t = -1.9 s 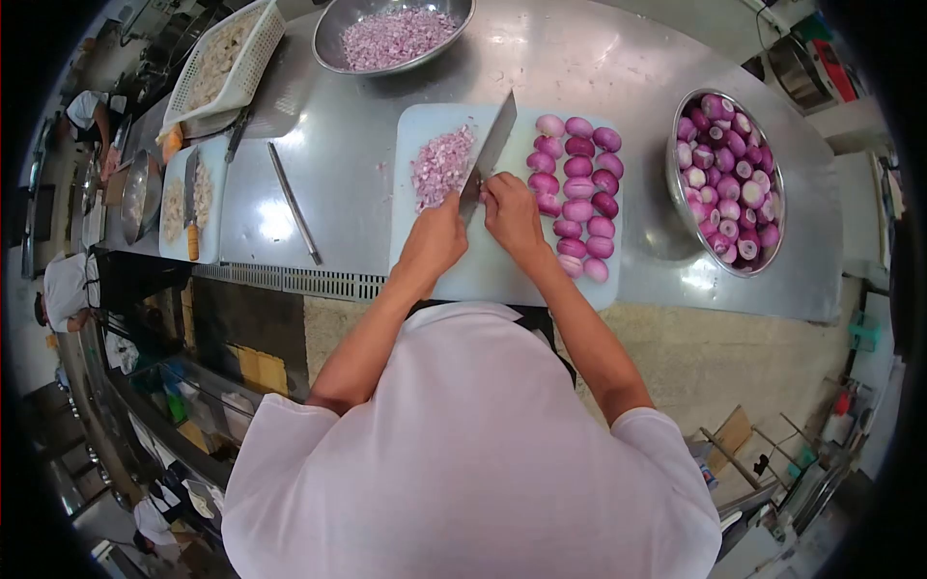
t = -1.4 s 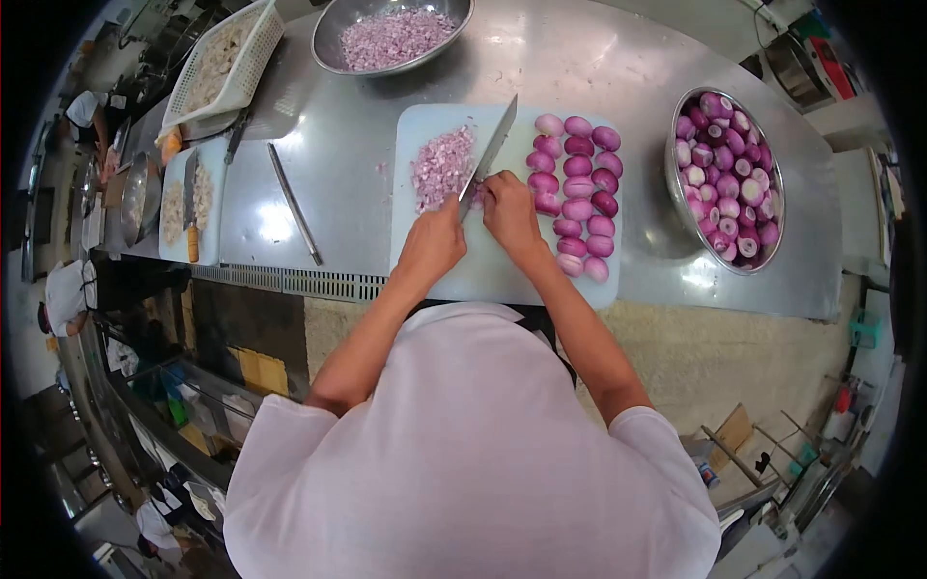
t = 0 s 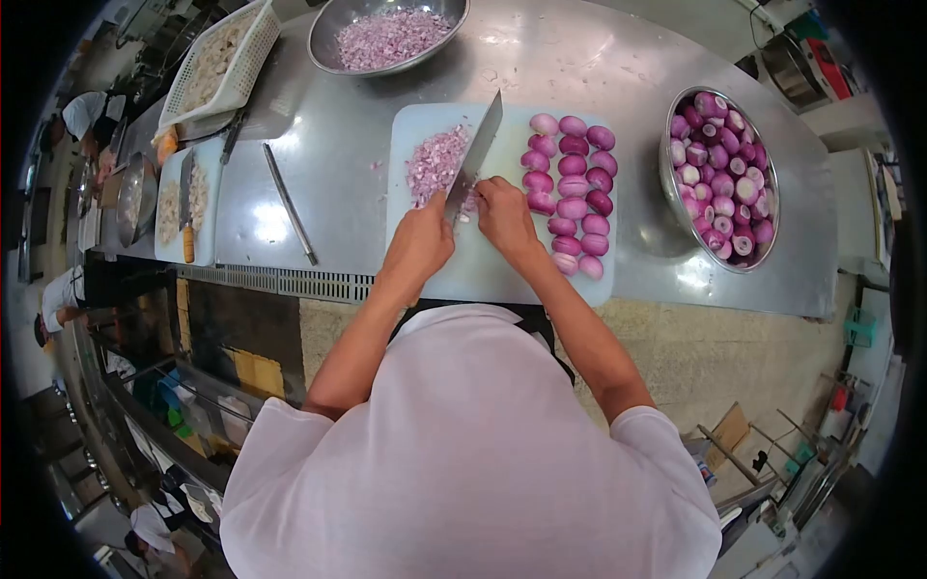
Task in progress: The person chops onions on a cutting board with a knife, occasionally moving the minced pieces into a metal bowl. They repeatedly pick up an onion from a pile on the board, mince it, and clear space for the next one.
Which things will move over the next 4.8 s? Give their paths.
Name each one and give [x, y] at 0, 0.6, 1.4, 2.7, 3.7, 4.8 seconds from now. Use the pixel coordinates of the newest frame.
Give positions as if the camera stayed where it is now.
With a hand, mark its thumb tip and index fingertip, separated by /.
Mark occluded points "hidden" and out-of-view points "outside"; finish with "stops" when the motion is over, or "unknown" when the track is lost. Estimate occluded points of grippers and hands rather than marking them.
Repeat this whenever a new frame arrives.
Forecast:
steel cleaver: [475, 153] [492, 155] [492, 170] [457, 163] [469, 159] [486, 157]
red onion half: [540, 203] [540, 203] [540, 203] [473, 190] [474, 191] [480, 192]
left hand: [442, 217]/[443, 202] [456, 221]/[454, 208] [460, 233]/[455, 220] [428, 230]/[425, 227] [444, 221]/[437, 219] [456, 223]/[448, 220]
right hand: [484, 195]/[480, 191] [490, 195]/[485, 193] [555, 207]/[552, 194] [481, 185]/[470, 177] [486, 189]/[477, 185] [492, 193]/[486, 191]

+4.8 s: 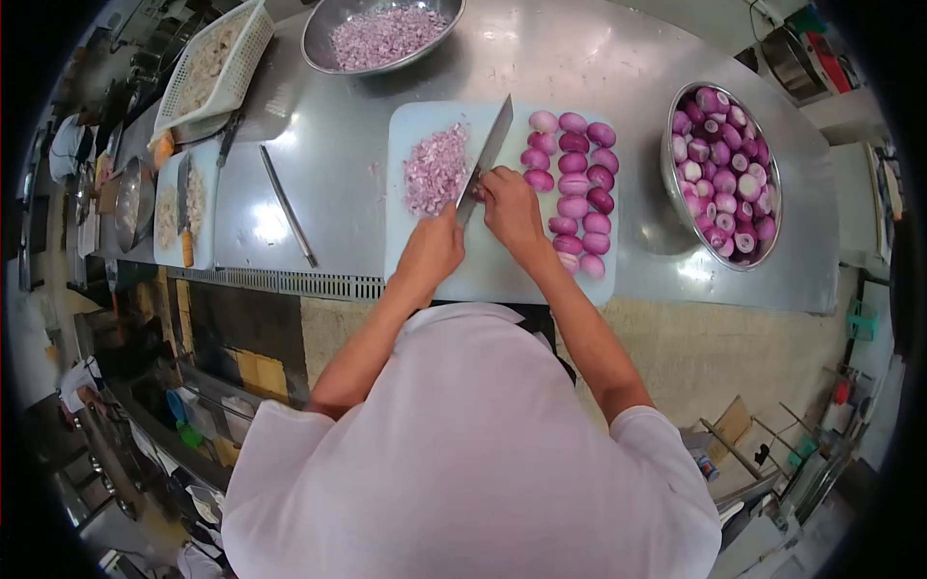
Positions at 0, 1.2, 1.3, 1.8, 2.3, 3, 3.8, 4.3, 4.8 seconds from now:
steel cleaver: [485, 156] [481, 158] [489, 156] [490, 155] [477, 155] [486, 159] [499, 158] [465, 167] [460, 157]
red onion half: [539, 179] [539, 179] [539, 179] [539, 179] [539, 179] [539, 179] [539, 179] [526, 182] [469, 194]
left hand: [456, 224]/[448, 221] [446, 232]/[445, 222] [451, 221]/[448, 213] [453, 221]/[451, 212] [442, 227]/[440, 217] [458, 220]/[452, 217] [470, 221]/[465, 213] [439, 225]/[433, 212] [438, 225]/[434, 213]
right hand: [492, 193]/[485, 190] [493, 190]/[490, 188] [492, 189]/[488, 188] [491, 190]/[487, 187] [492, 187]/[487, 186] [492, 200]/[490, 199] [514, 200]/[510, 196] [540, 183]/[536, 172] [479, 186]/[471, 179]

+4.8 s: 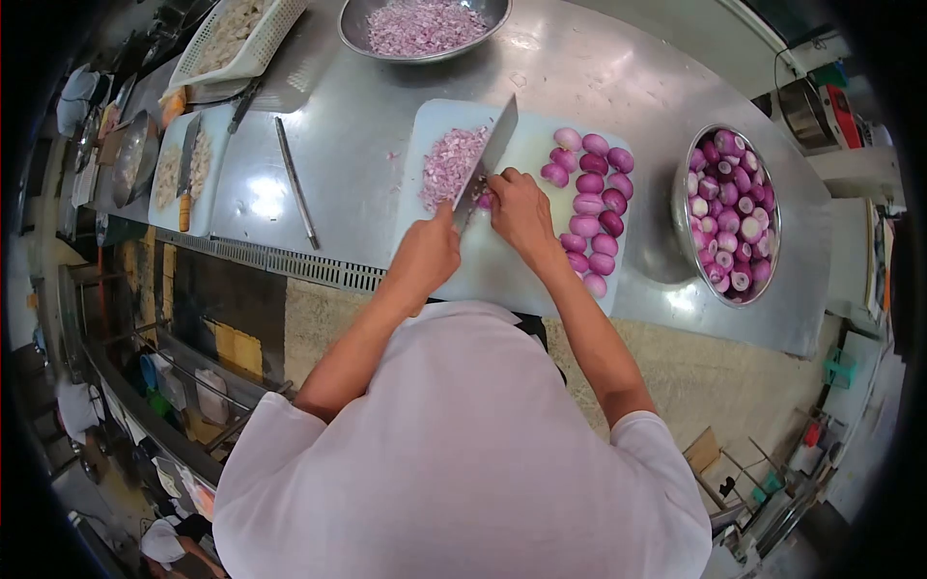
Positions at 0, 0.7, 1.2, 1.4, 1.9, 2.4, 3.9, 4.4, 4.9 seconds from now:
steel cleaver: [487, 161] [493, 164] [502, 160] [505, 160] [514, 173] [515, 180] [502, 171] [513, 174] [516, 173]
red onion half: [487, 198] [490, 200] [493, 196] [495, 198] [497, 207] [499, 210] [495, 207] [499, 210] [502, 211]
left hand: [455, 225]/[452, 213] [464, 223]/[458, 213] [472, 216]/[466, 210] [471, 220]/[465, 211] [463, 235]/[465, 218] [463, 244]/[464, 229] [459, 235]/[457, 219] [469, 233]/[470, 222] [474, 228]/[472, 211]
right hand: [499, 192]/[492, 184] [504, 197]/[499, 189] [505, 199]/[501, 190] [508, 198]/[503, 190] [508, 204]/[504, 199] stops

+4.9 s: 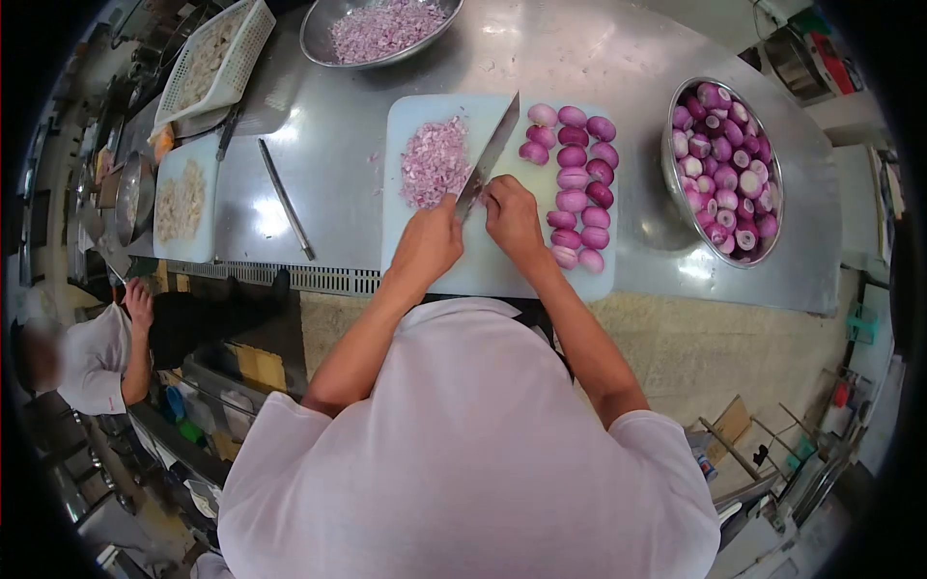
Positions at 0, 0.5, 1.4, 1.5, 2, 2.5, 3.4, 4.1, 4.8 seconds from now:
steel cleaver: [488, 156] [482, 155] [490, 155] [488, 178] [457, 153] [468, 158] [477, 172] [481, 184] [458, 177]
red onion half: [533, 152] [533, 152] [533, 152] [532, 152] [471, 185] stops
left hand: [454, 217]/[451, 202] [452, 218]/[447, 210] [461, 217]/[454, 208] [459, 238]/[453, 225] [434, 216]/[427, 209] [442, 220]/[435, 210] [431, 243]/[432, 228] [429, 251]/[428, 243] [415, 246]/[416, 226]
right hand: [492, 194]/[487, 191] [488, 196]/[485, 192] [536, 171]/[535, 167] [550, 155]/[549, 147] [480, 181]/[473, 172] [482, 181]/[476, 174] [492, 186]/[488, 183] stops

